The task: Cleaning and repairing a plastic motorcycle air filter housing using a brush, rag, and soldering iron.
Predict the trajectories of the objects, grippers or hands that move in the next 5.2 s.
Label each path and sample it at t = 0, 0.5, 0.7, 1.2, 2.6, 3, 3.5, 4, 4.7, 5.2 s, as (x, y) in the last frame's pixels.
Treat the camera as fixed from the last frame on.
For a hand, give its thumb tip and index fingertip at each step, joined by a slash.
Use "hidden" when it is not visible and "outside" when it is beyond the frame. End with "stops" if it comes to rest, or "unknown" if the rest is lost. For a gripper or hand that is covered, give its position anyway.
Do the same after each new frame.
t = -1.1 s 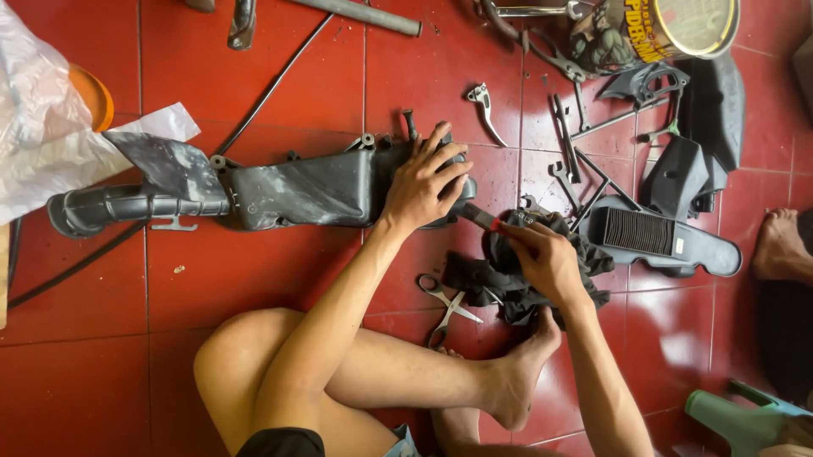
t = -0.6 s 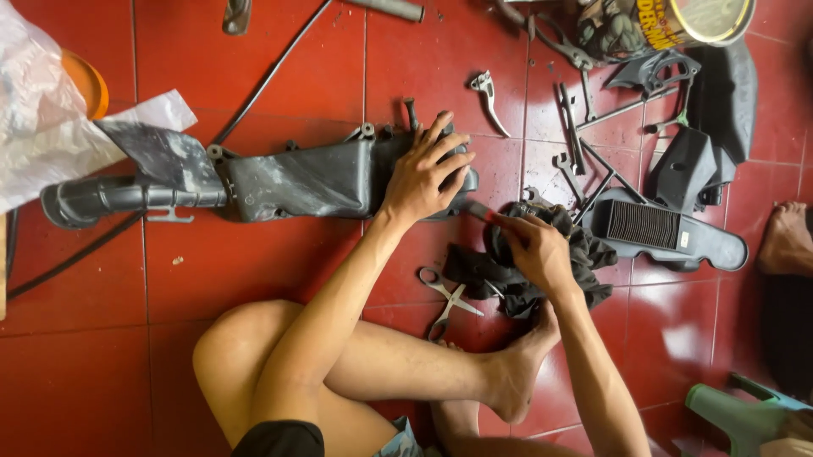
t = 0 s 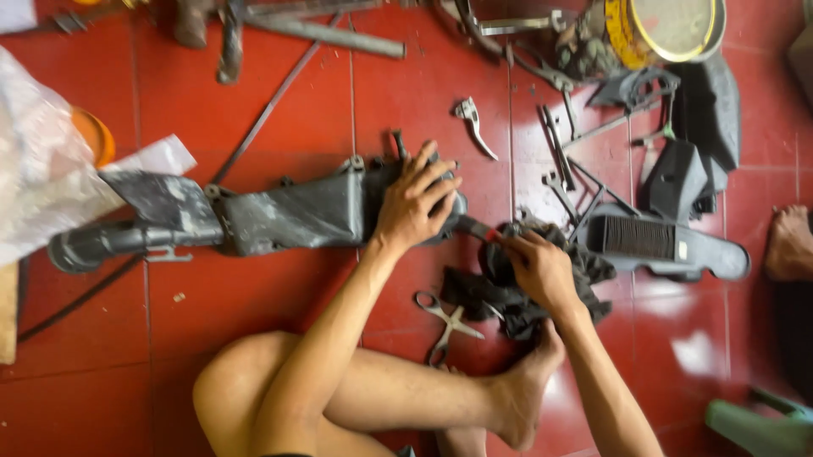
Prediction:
red-handled brush: (490, 235) (471, 247) (474, 257) (484, 242) (446, 264) (474, 275) (475, 267) (477, 270) (432, 323) (474, 354)
black plastic air filter housing: (295, 212) (296, 215) (292, 218) (292, 215) (294, 217) (300, 221) (317, 218) (327, 226) (360, 246) (358, 237)
left hand: (454, 196)/(458, 187) (453, 196)/(456, 186) (452, 196)/(456, 187) (454, 194)/(457, 188) (454, 195)/(460, 188) (462, 212)/(460, 176) (445, 262)/(445, 251) (318, 237)/(302, 209) (353, 262)/(335, 237) (355, 254)/(336, 228)
right hand: (509, 250)/(499, 235) (489, 260)/(481, 249) (491, 271)/(482, 256) (502, 258)/(490, 240) (466, 283)/(457, 267) (484, 291)/(482, 272) (485, 283)/(484, 267) (487, 291)/(487, 275) (464, 340)/(446, 323) (486, 315)/(494, 283)

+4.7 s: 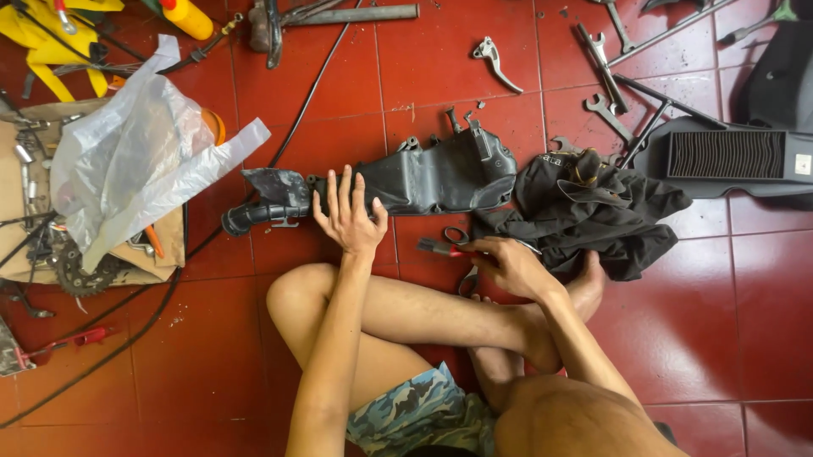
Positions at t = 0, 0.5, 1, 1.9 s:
red-handled brush: (453, 251) (505, 287) stops
left hand: (372, 194)/(359, 175) (375, 188)/(362, 169) (374, 186)/(361, 167) (458, 219)/(455, 227)
right hand: (476, 263)/(459, 248) (499, 240)/(502, 207) (491, 205)/(500, 179) (557, 206)/(541, 194)

